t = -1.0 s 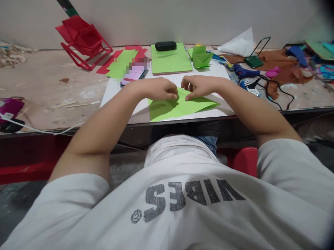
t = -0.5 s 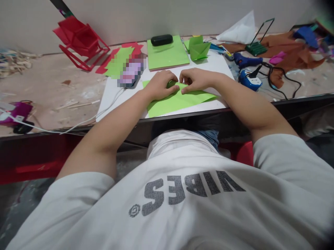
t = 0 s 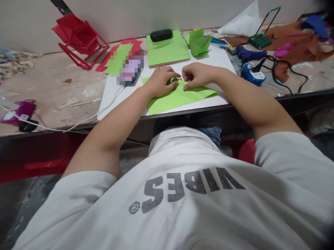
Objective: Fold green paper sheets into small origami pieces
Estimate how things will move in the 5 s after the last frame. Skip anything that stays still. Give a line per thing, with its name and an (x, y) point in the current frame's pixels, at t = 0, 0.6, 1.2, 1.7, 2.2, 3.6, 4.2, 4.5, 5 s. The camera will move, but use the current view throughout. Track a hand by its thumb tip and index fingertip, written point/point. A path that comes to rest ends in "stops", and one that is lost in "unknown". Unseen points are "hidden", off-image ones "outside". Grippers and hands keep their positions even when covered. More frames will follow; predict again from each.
left hand: (178, 84)/(183, 79) (181, 94)/(186, 81) (180, 100)/(189, 80) (185, 100)/(190, 80) (185, 102)/(191, 80) stops
right hand: (182, 94)/(186, 81) (182, 94)/(186, 81) (182, 96)/(188, 79) (182, 97)/(190, 79) (182, 94)/(197, 81) (185, 95)/(198, 83) stops

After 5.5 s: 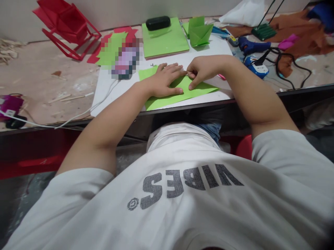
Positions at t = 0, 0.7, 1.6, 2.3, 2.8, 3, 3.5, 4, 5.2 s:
green folded paper sheet: (180, 89) (177, 92) (180, 89) (180, 89) (180, 89) (180, 89) (178, 89) (175, 88) (171, 86)
left hand: (183, 94)/(191, 73) (180, 89)/(190, 68) (185, 97)/(192, 75) (184, 96)/(192, 75) (185, 97)/(192, 76) (185, 98)/(191, 76) (184, 97)/(193, 78) (183, 94)/(195, 82) (190, 100)/(201, 93)
right hand: (183, 90)/(197, 78) (183, 92)/(196, 78) (185, 92)/(196, 78) (185, 94)/(196, 79) (186, 94)/(196, 79) (185, 94)/(195, 80) (196, 89)/(206, 82) (205, 95)/(215, 86) (206, 95)/(212, 87)

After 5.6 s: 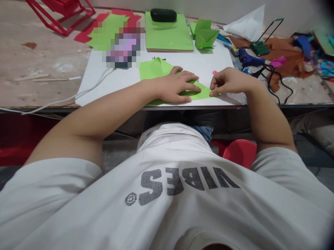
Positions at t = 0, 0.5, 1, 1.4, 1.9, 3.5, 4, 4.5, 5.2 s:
green folded paper sheet: (172, 85) (172, 85) (172, 85) (172, 84) (172, 85) (175, 90) (171, 92) (174, 91) (177, 91)
left hand: (189, 102)/(202, 96) (190, 101)/(199, 97) (190, 97)/(197, 96) (189, 98)/(196, 95) (189, 98)/(198, 95) (177, 86)/(175, 63) (178, 90)/(179, 67) stops
right hand: (206, 98)/(213, 92) (205, 96)/(212, 92) (208, 96)/(215, 94) (213, 99)/(218, 96) (218, 92)/(218, 93) (186, 95)/(188, 98) (162, 90)/(170, 72) (183, 99)/(190, 83) (205, 110)/(216, 106)

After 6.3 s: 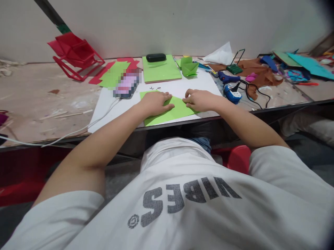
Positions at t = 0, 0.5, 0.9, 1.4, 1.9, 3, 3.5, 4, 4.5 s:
green folded paper sheet: (172, 110) (172, 111) (173, 110) (169, 110) (167, 107) (149, 81) (174, 118) (171, 111) (171, 108)
left hand: (172, 105)/(171, 96) (175, 106)/(167, 94) (175, 105)/(162, 87) (172, 99)/(159, 86) (147, 93)/(140, 85) (143, 103)/(117, 91) (158, 131)/(164, 122) (158, 119)/(161, 119) (157, 110)/(149, 100)
right hand: (185, 105)/(183, 105) (204, 112)/(201, 113) (206, 111)/(207, 115) (180, 106)/(184, 91) (179, 111)/(182, 99) (172, 74)/(168, 72) (192, 123)/(187, 116) (194, 113)/(194, 115) (188, 107)/(192, 109)

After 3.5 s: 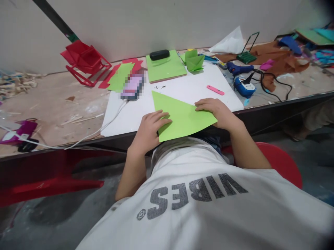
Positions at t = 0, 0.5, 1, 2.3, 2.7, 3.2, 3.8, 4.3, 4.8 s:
green folded paper sheet: (181, 117) (178, 110) (177, 106) (175, 106) (175, 106) (175, 105) (172, 104) stops
left hand: (165, 130)/(171, 121) (165, 119)/(168, 118) (163, 110)/(155, 100) (167, 110)/(170, 108) (166, 110)/(167, 107) (168, 111)/(166, 107) (200, 121)/(195, 107) (204, 126)/(197, 104) (206, 123)/(197, 103)
right hand: (200, 121)/(194, 114) (201, 111)/(202, 113) (196, 105)/(200, 106) (193, 111)/(184, 108) (195, 111)/(186, 107) (209, 111)/(196, 108) (207, 112)/(194, 108) (204, 112)/(192, 104) (203, 113)/(192, 103)

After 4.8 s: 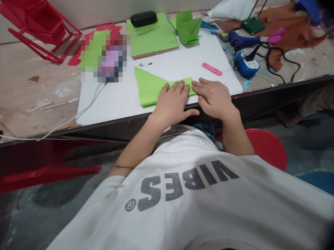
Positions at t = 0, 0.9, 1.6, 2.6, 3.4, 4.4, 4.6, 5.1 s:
left hand: (199, 110)/(190, 86) (198, 107)/(187, 82) (184, 98)/(175, 81) (158, 95)/(157, 87) (158, 95)/(152, 78) unknown
right hand: (197, 98)/(184, 86) (192, 98)/(187, 86) (189, 106)/(190, 91) (169, 112)/(177, 95) (170, 108)/(174, 93) (167, 78)/(173, 78) (168, 77)/(171, 78) (168, 96)/(166, 98)

